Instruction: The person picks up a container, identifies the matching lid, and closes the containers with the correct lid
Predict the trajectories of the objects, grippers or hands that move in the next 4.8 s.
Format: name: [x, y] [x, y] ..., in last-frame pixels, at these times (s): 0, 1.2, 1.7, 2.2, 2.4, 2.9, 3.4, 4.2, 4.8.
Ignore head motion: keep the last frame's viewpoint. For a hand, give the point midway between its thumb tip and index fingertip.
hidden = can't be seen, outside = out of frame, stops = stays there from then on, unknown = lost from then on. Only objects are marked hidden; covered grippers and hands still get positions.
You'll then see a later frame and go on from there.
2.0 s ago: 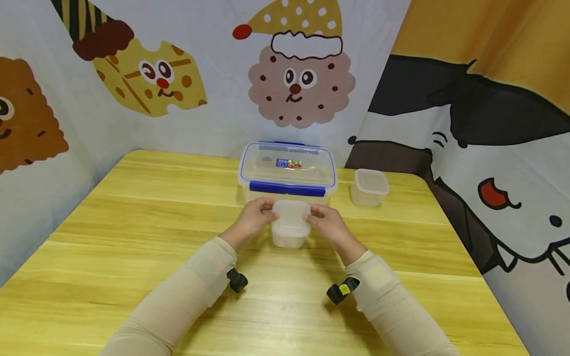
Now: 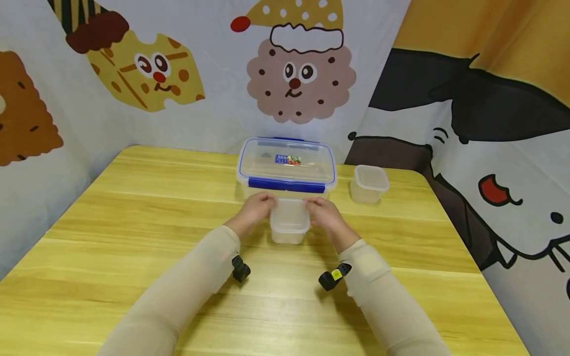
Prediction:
left hand: [277, 201] [280, 200] [278, 198] [277, 205] [278, 208] [280, 215] [281, 216] [281, 217] [276, 219]
right hand: [306, 202] [302, 202] [304, 202] [305, 210] [305, 214] [306, 222] stops

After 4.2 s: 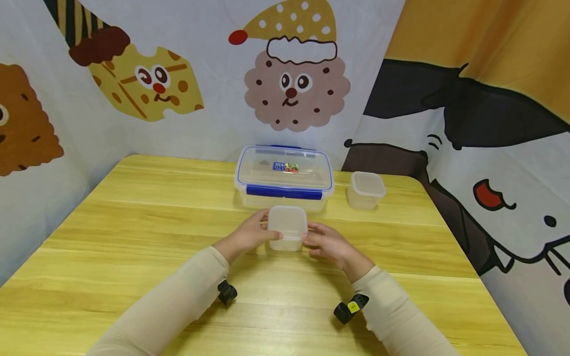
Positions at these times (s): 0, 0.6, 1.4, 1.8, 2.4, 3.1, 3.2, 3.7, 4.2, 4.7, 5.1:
small translucent square lid: [288, 222] [287, 222] [288, 224] [287, 224] [282, 223] [268, 222] [265, 222] [253, 219] [238, 216] [222, 208] [213, 199]
small translucent square container: [287, 240] [287, 240] [287, 242] [287, 241] [281, 241] [267, 240] [265, 240] [254, 237] [239, 233] [223, 226] [215, 217]
left hand: [278, 223] [274, 225] [275, 232] [275, 233] [269, 233] [254, 233] [251, 233] [239, 230] [223, 227] [208, 218] [197, 210]
right hand: [304, 231] [305, 232] [304, 234] [303, 234] [298, 235] [285, 233] [283, 234] [271, 230] [256, 225] [242, 216] [230, 207]

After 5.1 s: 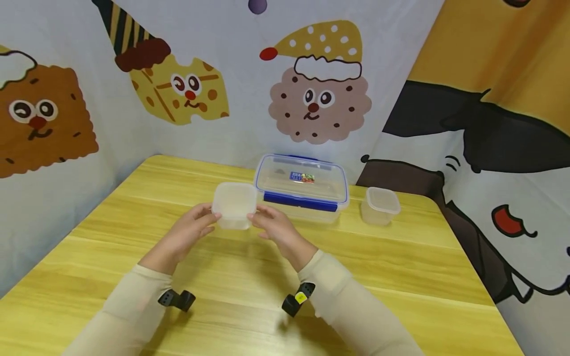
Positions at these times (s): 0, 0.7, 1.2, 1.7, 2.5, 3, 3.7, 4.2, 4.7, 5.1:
small translucent square lid: [235, 201] [226, 189] [221, 184] [218, 182] [214, 178] [216, 175] stops
small translucent square container: [235, 219] [225, 204] [219, 198] [215, 194] [212, 187] [214, 182] stops
left hand: [220, 210] [211, 198] [207, 193] [205, 192] [200, 187] [203, 184] [201, 184] stops
right hand: [251, 210] [242, 198] [237, 195] [233, 192] [228, 189] [229, 186] stops

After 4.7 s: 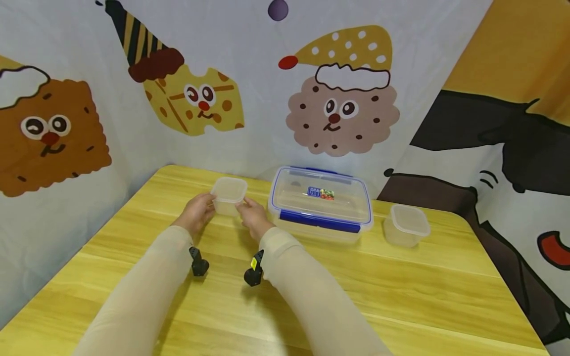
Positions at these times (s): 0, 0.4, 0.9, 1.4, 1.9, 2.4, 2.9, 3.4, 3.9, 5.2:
left hand: [214, 195] [212, 194] [211, 191] [210, 186] [232, 189] [248, 198] [258, 211] [270, 214] stops
right hand: [240, 199] [242, 199] [245, 212] [253, 224] [277, 228] [323, 222] [360, 229] [382, 231] [384, 227] [382, 226]

